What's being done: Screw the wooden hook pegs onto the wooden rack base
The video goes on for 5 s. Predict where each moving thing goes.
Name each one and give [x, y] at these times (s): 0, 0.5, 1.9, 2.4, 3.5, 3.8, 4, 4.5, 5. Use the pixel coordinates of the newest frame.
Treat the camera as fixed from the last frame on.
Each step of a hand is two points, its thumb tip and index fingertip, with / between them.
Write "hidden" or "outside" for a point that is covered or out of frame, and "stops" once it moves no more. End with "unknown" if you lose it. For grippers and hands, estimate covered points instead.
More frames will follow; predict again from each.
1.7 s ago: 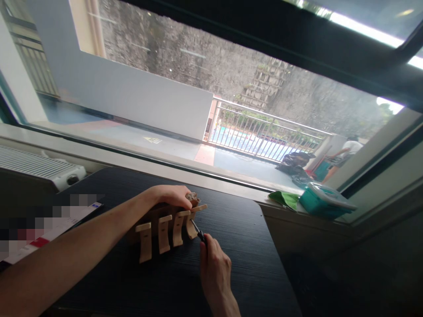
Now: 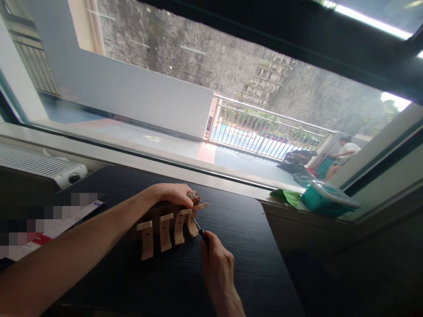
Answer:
right hand: [206, 240]/[204, 233] [208, 241]/[208, 232] [207, 242]/[205, 232] [208, 240]/[206, 231] [207, 235]/[204, 232] [205, 236]/[201, 235] [205, 237]/[201, 234] [213, 243]/[209, 231] [210, 248]/[207, 235]

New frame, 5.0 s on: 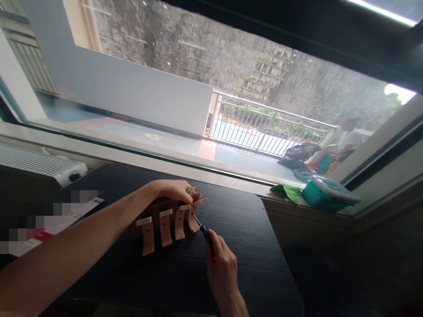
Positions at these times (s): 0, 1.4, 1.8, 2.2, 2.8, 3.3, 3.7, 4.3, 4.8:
right hand: [210, 243]/[207, 230] [206, 243]/[204, 231] [205, 240]/[204, 233] [207, 240]/[204, 233] [205, 239]/[205, 228] [204, 232]/[198, 234] [207, 239]/[206, 229] [207, 234]/[203, 230] [202, 233]/[200, 225]

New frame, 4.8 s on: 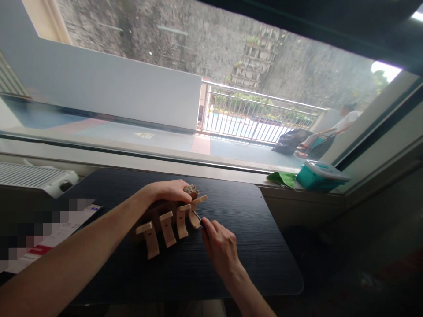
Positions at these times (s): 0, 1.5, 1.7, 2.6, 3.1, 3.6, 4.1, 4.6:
right hand: [205, 228]/[202, 221] [204, 228]/[201, 219] [205, 228]/[198, 218] [203, 230]/[196, 217] [199, 223]/[196, 218] [209, 220]/[208, 221] [206, 233]/[204, 226] [209, 229]/[206, 226]

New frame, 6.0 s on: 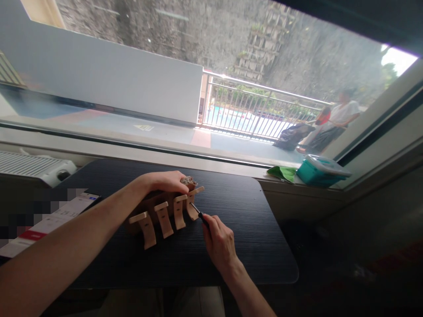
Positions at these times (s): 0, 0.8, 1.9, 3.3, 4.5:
wooden rack with hook pegs: [163, 211] [158, 216] [171, 213] [174, 205] [177, 207]
black-handled screwdriver: [202, 217] [198, 195] [167, 202] hidden hidden
left hand: [186, 194]/[186, 194] [161, 154]/[163, 157] [153, 224]/[154, 207] [166, 229]/[167, 221] [168, 228]/[167, 219]
right hand: [206, 224]/[202, 216] [190, 192]/[194, 197] [170, 202]/[166, 204] [159, 218]/[164, 221] [171, 210]/[176, 214]

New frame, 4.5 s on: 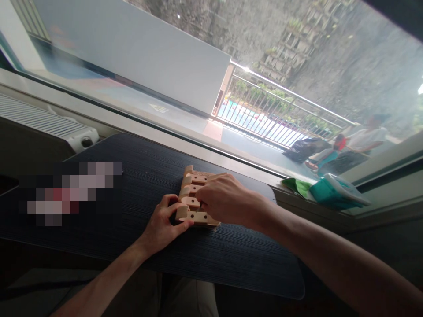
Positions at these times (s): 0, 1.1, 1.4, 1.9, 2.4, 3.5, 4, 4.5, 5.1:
right hand: [204, 205]/[206, 209] [202, 206]/[199, 207] [197, 208]/[195, 210] [197, 204]/[196, 203] [199, 207]/[203, 208] [204, 205]/[202, 207] [195, 207]/[199, 208] [204, 211]/[202, 214] [203, 210]/[198, 206]

